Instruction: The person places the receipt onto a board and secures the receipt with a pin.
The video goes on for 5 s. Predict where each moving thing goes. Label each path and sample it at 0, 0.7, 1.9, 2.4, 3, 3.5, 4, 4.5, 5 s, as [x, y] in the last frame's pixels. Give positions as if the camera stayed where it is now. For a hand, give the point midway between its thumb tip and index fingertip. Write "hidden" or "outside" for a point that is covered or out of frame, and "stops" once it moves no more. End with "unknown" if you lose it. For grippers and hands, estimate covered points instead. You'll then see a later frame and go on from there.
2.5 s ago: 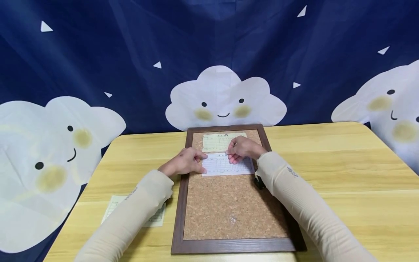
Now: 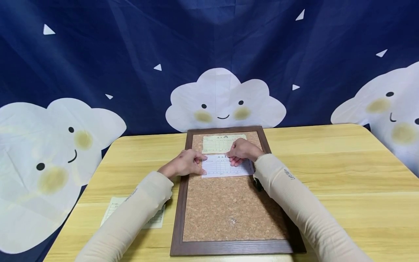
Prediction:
left hand: [205, 167] [204, 168] [196, 167] [185, 169] [174, 175] [164, 184] [153, 192] [139, 197] [129, 199]
right hand: [227, 156] [228, 156] [232, 162] [241, 167] [253, 170] [267, 176] [273, 180] [276, 181] [279, 182]

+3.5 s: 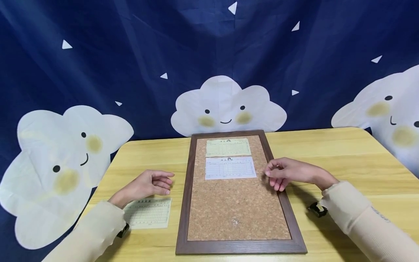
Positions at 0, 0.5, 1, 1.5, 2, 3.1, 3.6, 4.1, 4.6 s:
pale yellow receipt: [141, 213] [141, 213] [141, 213] [141, 213] [141, 213] [143, 212] [141, 207] [141, 202] [147, 198]
left hand: [169, 185] [159, 193] [146, 197] [137, 199] [130, 202] [122, 205] [117, 199] [116, 193] [122, 190]
right hand: [267, 177] [274, 181] [276, 182] [280, 183] [282, 184] [284, 185] [282, 185] [281, 184] [277, 182]

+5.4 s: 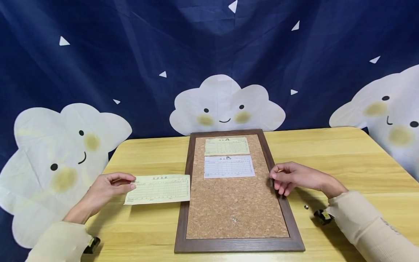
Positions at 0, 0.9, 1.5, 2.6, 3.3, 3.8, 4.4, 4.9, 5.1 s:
pale yellow receipt: [158, 189] [172, 186] [179, 182] [191, 181] [201, 181] [207, 182] [214, 179] [219, 180] [220, 180]
left hand: [132, 183] [145, 181] [152, 177] [164, 176] [173, 175] [178, 176] [185, 174] [190, 174] [192, 175]
right hand: [272, 180] [266, 180] [261, 181] [250, 184] [244, 182] [241, 181] [245, 180] [248, 180] [250, 181]

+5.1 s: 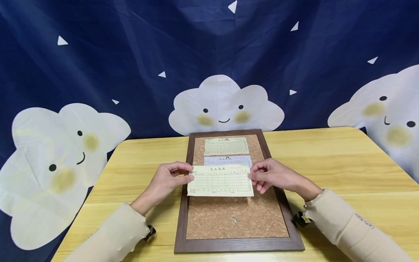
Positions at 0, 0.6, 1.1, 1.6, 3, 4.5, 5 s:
pale yellow receipt: [220, 180] [225, 183] [228, 186] [229, 188] [232, 192] stops
left hand: [192, 175] [196, 179] [200, 181] [203, 184] [206, 190] [205, 194] [205, 195]
right hand: [249, 181] [255, 181] [255, 182] [256, 184] [258, 187] [254, 191] [253, 192]

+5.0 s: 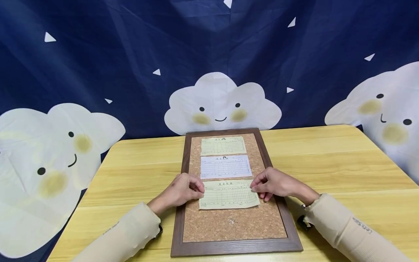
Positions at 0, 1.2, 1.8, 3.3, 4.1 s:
right hand: [251, 192] [251, 195] [253, 195] [255, 196] [275, 189]

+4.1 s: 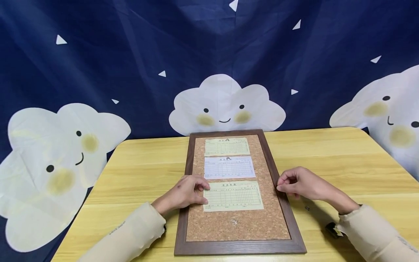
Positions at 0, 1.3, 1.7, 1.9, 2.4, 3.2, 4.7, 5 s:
small metal pin: [307, 208] [307, 208] [307, 208] [307, 208] [307, 208] [307, 208] [300, 197] [297, 196]
right hand: [279, 190] [303, 199] [306, 202] [306, 202] [307, 204] [307, 212] [303, 200] [299, 199]

